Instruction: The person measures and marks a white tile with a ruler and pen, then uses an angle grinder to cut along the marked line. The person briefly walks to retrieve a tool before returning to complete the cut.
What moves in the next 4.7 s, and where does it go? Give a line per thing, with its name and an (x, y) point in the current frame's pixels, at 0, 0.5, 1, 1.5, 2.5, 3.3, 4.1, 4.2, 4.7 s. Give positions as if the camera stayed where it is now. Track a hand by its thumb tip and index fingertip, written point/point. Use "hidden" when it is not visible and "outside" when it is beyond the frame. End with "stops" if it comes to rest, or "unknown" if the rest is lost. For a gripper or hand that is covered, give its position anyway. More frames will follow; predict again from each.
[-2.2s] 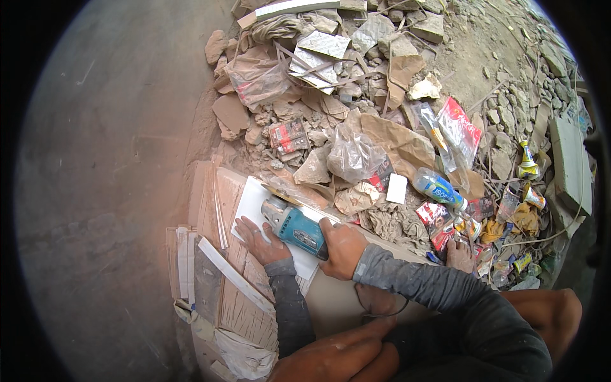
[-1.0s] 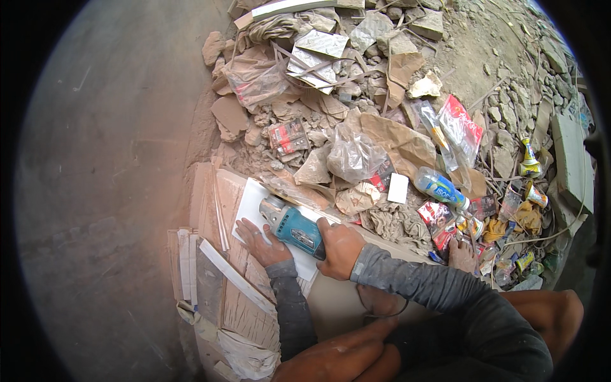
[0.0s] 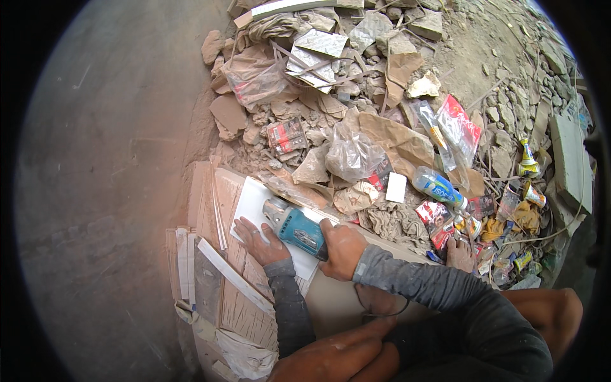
teal angle grinder: (296, 227) (301, 229) (304, 231) (306, 232) (309, 237) stops
right hand: (324, 260)/(329, 231) (331, 263)/(334, 234) (334, 264)/(338, 235) (335, 265)/(338, 235) (339, 271)/(342, 240) stops

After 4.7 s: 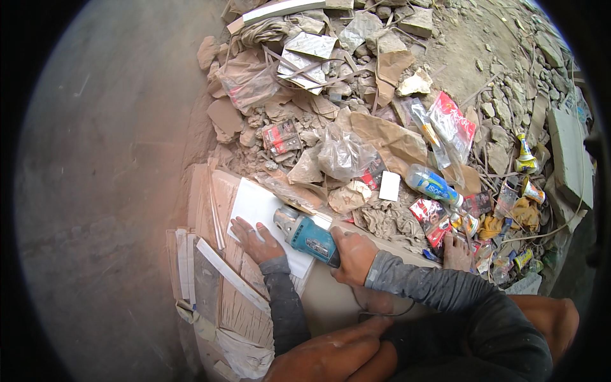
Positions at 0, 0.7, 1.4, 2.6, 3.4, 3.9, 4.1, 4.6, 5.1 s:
teal angle grinder: (307, 236) (309, 238) (311, 239) (313, 239) (317, 242) stops
right hand: (335, 268)/(339, 238) (336, 269)/(342, 240) (339, 271)/(344, 240) (341, 271)/(346, 241) (345, 275)/(349, 243) (347, 275)/(352, 245) stops

